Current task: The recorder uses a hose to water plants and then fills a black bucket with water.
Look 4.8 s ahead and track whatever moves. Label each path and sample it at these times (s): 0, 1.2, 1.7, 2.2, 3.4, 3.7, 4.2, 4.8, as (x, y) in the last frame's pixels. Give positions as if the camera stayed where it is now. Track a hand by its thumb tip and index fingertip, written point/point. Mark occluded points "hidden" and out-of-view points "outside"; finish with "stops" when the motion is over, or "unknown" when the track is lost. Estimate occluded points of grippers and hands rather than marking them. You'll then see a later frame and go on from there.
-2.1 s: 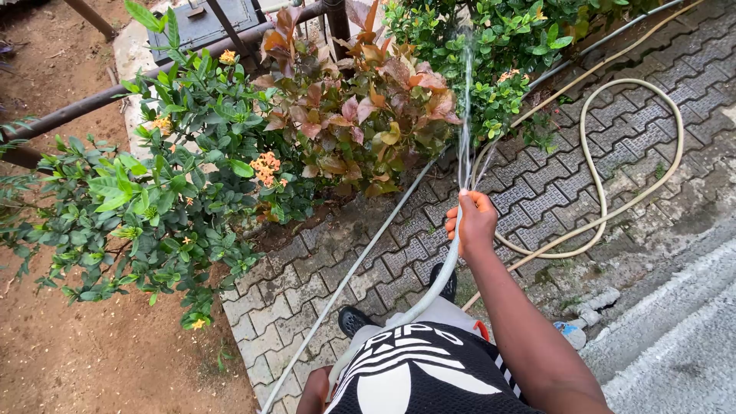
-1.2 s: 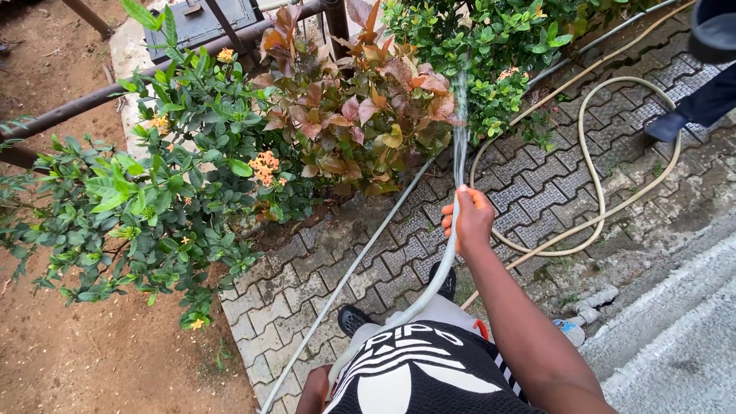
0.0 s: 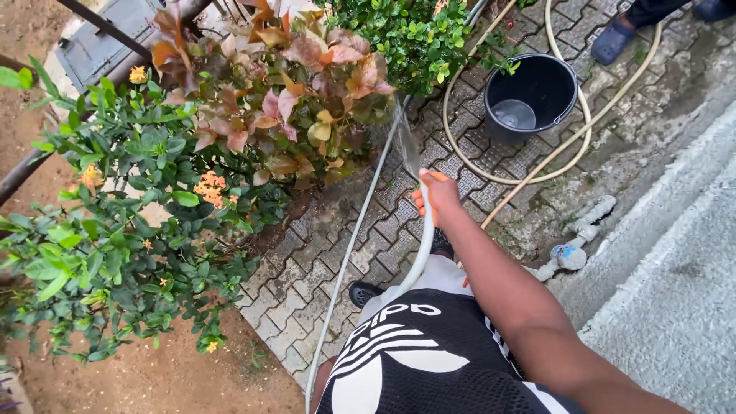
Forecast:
pale green garden hose: (419, 262) (497, 214) (482, 184) (441, 148) (488, 74) (494, 65) (500, 54) (482, 64)
left hand: (350, 397)/(348, 392) (384, 268)/(390, 269) (381, 252)/(387, 263) (358, 214)/(363, 221) (454, 80)/(461, 103) (462, 95)/(450, 113) (487, 72)/(474, 92) (478, 77)/(468, 94)
right hand: (422, 171)/(419, 176) (553, 131)/(545, 137) (545, 103)/(539, 109) (512, 83)/(514, 83) (523, 55)/(515, 67) (540, 50)/(534, 61) (582, 142)/(583, 148) (563, 146)/(561, 149)

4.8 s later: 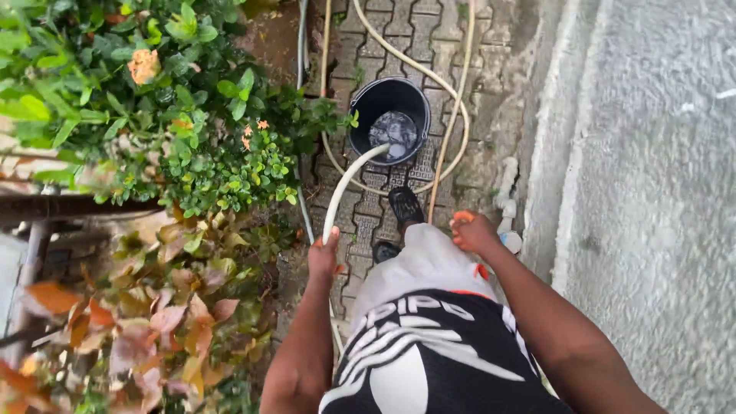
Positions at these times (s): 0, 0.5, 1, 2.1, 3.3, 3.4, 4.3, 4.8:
pale green garden hose: (332, 208) (327, 220) (345, 211) (323, 188) (330, 200) (329, 204) (323, 195) (326, 192)
left hand: (335, 229)/(338, 241) (331, 237)/(334, 248) (346, 234)/(348, 243) (354, 196)/(352, 192) (339, 211)/(321, 188) (338, 214)/(320, 193) (300, 215)/(304, 208) (302, 215)/(307, 209)
right hand: (451, 225)/(452, 224) (490, 252)/(490, 248) (395, 214)/(393, 210) (331, 165)/(327, 169) (335, 183)/(330, 192) (335, 186)/(330, 195) (352, 187)/(344, 168) (343, 184)/(340, 174)

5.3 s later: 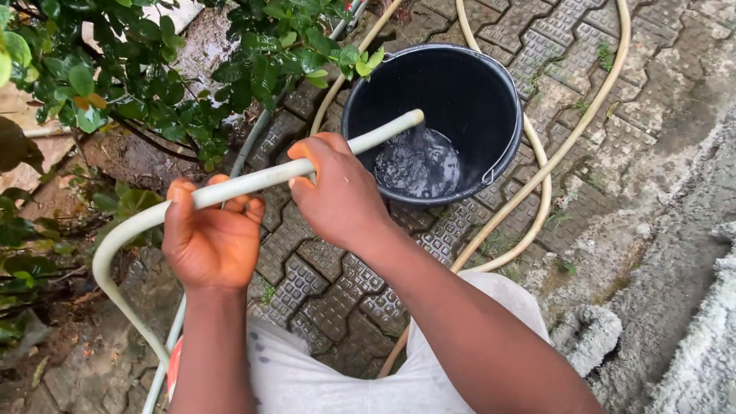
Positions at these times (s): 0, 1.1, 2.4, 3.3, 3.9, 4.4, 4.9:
pale green garden hose: (244, 184) (241, 184) (246, 187) (246, 187) (248, 185) (257, 178) (263, 169)
left hand: (177, 195)/(182, 191) (187, 187)/(205, 179) (185, 183)/(204, 178) (186, 184)/(205, 177) (187, 180)/(208, 175) (192, 171)/(214, 167) (189, 160)/(218, 159)
right hand: (295, 184)/(296, 157) (306, 181)/(297, 152) (296, 188)/(304, 162) (304, 183)/(303, 164) (298, 187)/(305, 162) (303, 186)/(309, 159) (308, 182)/(315, 153)

